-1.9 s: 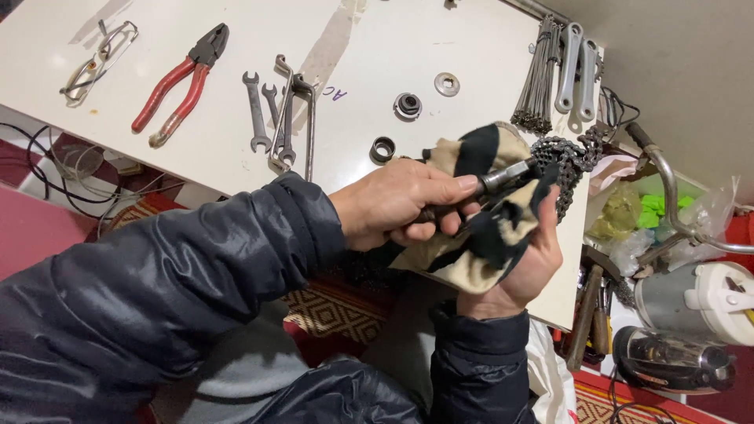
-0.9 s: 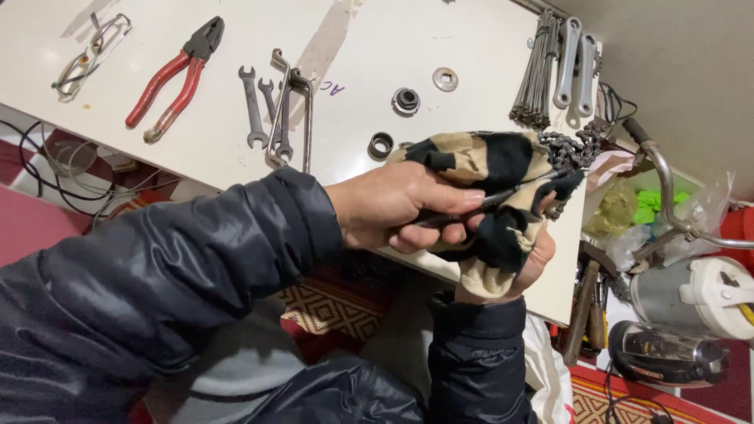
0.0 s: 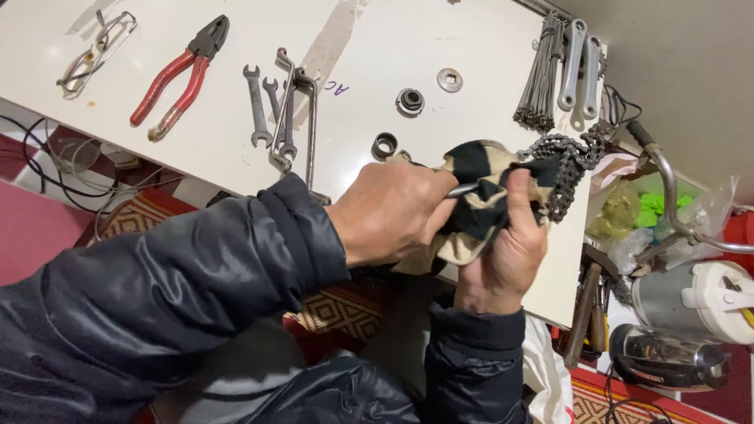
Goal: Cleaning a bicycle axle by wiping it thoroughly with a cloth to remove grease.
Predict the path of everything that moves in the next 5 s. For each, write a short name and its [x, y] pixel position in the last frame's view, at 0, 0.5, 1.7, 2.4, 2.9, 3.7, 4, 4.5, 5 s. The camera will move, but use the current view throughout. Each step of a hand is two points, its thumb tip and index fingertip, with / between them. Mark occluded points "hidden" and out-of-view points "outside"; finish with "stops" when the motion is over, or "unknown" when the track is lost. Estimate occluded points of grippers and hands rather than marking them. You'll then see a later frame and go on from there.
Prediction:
dark metal bicycle axle: [467, 188] [467, 191] [484, 175] [470, 159] [439, 168] [441, 200] [438, 165] [466, 189] [488, 194]
black and beige striped cloth: [483, 198] [481, 209] [482, 214] [444, 226] [432, 219] [466, 219] [485, 209] [472, 201] [490, 198]
left hand: [454, 195]/[438, 200] [458, 174]/[456, 211] [474, 175]/[469, 210] [481, 166]/[468, 146] [439, 115]/[436, 122] [437, 201]/[416, 195] [430, 171]/[418, 186] [456, 198]/[439, 218] [480, 186]/[464, 218]
right hand: [532, 183]/[514, 169] [533, 189]/[482, 189] [540, 197]/[477, 207] [431, 176]/[433, 183] [442, 203]/[433, 201] [483, 244]/[464, 187] [553, 197]/[526, 169] [508, 192]/[497, 174] [534, 203]/[512, 182]

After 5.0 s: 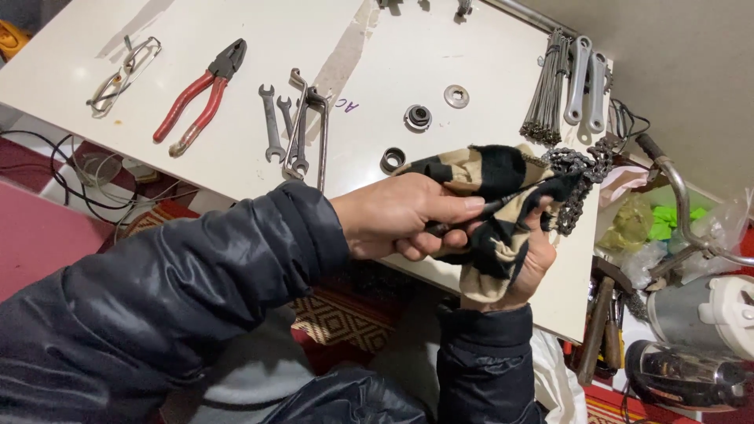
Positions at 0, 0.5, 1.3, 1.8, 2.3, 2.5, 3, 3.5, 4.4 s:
dark metal bicycle axle: [490, 207] [469, 200] [475, 195] [479, 195] [470, 190] [469, 195] [492, 200] [502, 208] [486, 191]
black and beige striped cloth: [495, 210] [480, 211] [491, 207] [491, 205] [485, 205] [489, 208] [484, 210] [499, 215] [476, 207]
left hand: [482, 199]/[467, 230] [466, 202]/[446, 221] [467, 183]/[459, 219] [472, 206]/[460, 219] [465, 191]/[450, 201] [460, 208]/[450, 204] [471, 203]/[458, 231] [477, 206]/[478, 220] [461, 195]/[443, 195]
right hand: [538, 215]/[516, 194] [521, 187]/[497, 178] [528, 195]/[501, 183] [546, 194]/[510, 188] [533, 189]/[498, 192] [534, 197]/[509, 191] [526, 199]/[489, 193] [543, 211]/[508, 192] [508, 193]/[482, 188]

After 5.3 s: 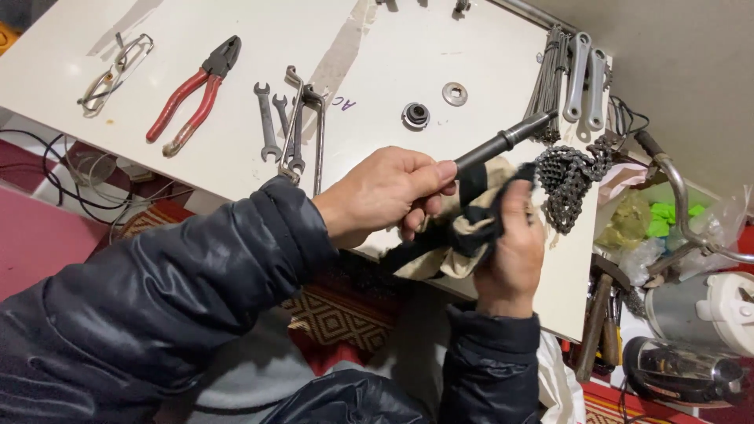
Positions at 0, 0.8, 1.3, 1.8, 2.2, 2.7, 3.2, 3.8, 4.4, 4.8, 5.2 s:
dark metal bicycle axle: [474, 158] [446, 130] [470, 152] [499, 200] [518, 203] [496, 196] [497, 202] [500, 199] [502, 200] [471, 175] [459, 174]
black and beige striped cloth: [469, 214] [513, 210] [528, 204] [499, 196] [506, 197] [495, 199] [497, 202] [494, 199] [486, 219] [465, 226] [472, 225]
left hand: [447, 166]/[446, 196] [429, 134]/[436, 167] [451, 152]/[449, 186] [484, 203]/[459, 222] [499, 201]/[478, 237] [481, 206]/[448, 220] [490, 204]/[462, 224] [483, 201]/[450, 221] [496, 171]/[483, 152] [487, 171]/[488, 168] [442, 126]/[441, 133]
right hand: [533, 183]/[495, 202] [573, 215]/[579, 194] [573, 219]/[558, 195] [526, 201]/[520, 185] [545, 208]/[524, 186] [537, 198]/[515, 175] [533, 201]/[531, 185] [518, 206]/[522, 183] [511, 207]/[510, 204] [460, 226]/[462, 205] [493, 218]/[500, 190]

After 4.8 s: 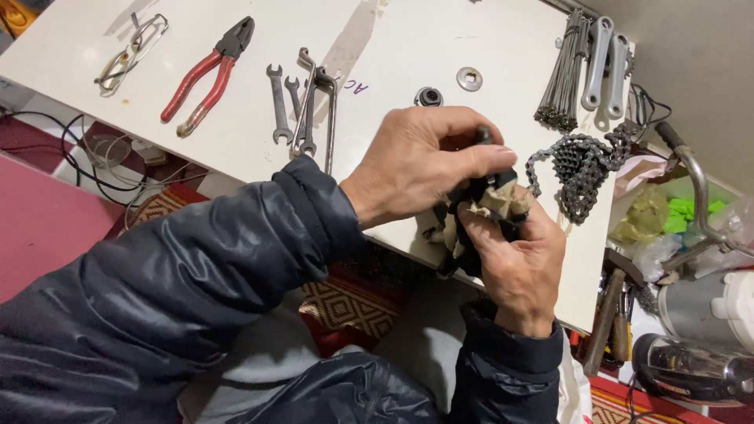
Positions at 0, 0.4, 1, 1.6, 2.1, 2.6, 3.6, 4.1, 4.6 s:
dark metal bicycle axle: [485, 165] [473, 165] [477, 180] [499, 200] [519, 210] [514, 204] [552, 192] [563, 194] [545, 181]
black and beige striped cloth: [477, 218] [484, 217] [522, 216] [505, 197] [515, 195] [514, 196] [520, 196] [529, 200] [518, 197]
left hand: [503, 161]/[504, 158] [457, 114]/[456, 122] [471, 184]/[453, 210] [499, 209]/[465, 225] [511, 212]/[486, 239] [498, 210]/[471, 242] [500, 206]/[480, 239] [518, 197]/[499, 232] [500, 197]/[493, 223]
right hand: [472, 218]/[475, 196] [507, 211]/[514, 182] [586, 204]/[566, 174] [536, 207]/[536, 189] [555, 215]/[522, 190] [547, 215]/[543, 183] [547, 209]/[555, 186] [572, 213]/[541, 196] [550, 204]/[539, 185]

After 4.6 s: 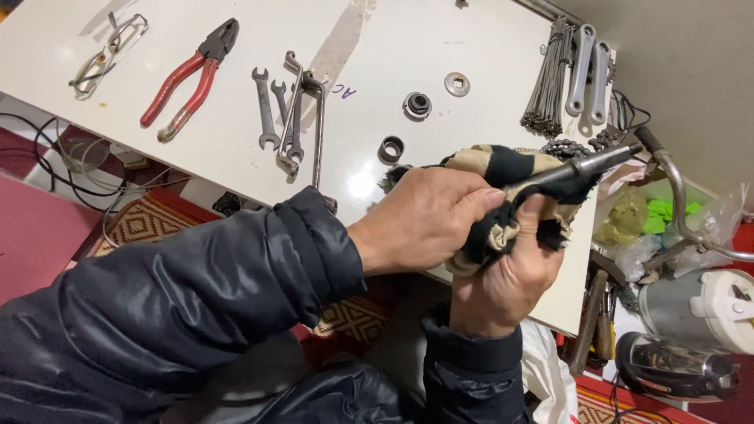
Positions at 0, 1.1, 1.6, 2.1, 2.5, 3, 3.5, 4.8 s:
dark metal bicycle axle: [536, 181] [535, 186] [528, 195] [527, 230] [525, 234] [514, 244] [489, 229] [489, 232]
black and beige striped cloth: [509, 198] [549, 224] [547, 224] [536, 228] [565, 213] [544, 216] [519, 212] [497, 236]
left hand: [492, 198]/[485, 223] [489, 196]/[490, 233] [485, 202]/[488, 237] [499, 238]/[479, 276] [499, 234]/[485, 273] [507, 242]/[499, 282] [490, 244]/[449, 241] [479, 250]/[449, 264]
right hand: [540, 205]/[529, 186] [598, 210]/[576, 179] [591, 231]/[572, 226] [561, 227]/[566, 220] [641, 227]/[588, 213] [612, 223]/[580, 197] [572, 194]/[532, 209] [504, 213]/[519, 196]

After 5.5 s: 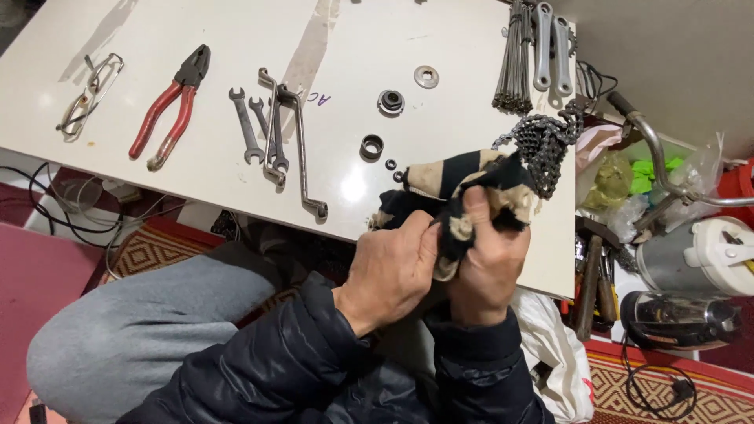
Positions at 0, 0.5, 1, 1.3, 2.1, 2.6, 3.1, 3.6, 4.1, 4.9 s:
dark metal bicycle axle: [443, 218] [438, 215] [441, 218] [432, 233] [428, 233] [432, 228] [433, 232] [438, 232] [420, 171] [443, 149]
black and beige striped cloth: [462, 200] [454, 204] [453, 203] [448, 209] [443, 206] [447, 207] [454, 211] [450, 216] [487, 238] [487, 238]
left hand: [440, 225]/[423, 244] [437, 220]/[427, 262] [433, 228]/[423, 263] [428, 229]/[437, 269] [421, 220]/[430, 254] [431, 230]/[436, 251] [428, 223]/[436, 253] [434, 221]/[442, 253] [428, 172]/[417, 189] [449, 155]/[429, 155]
right hand: [464, 193]/[481, 178] [493, 186]/[476, 184] [500, 189]/[488, 174] [494, 191]/[494, 174] [471, 187]/[470, 190] [482, 187]/[476, 187] [498, 179]/[483, 191] [480, 200]/[472, 205] [522, 212]/[524, 212] [508, 224]/[516, 223]

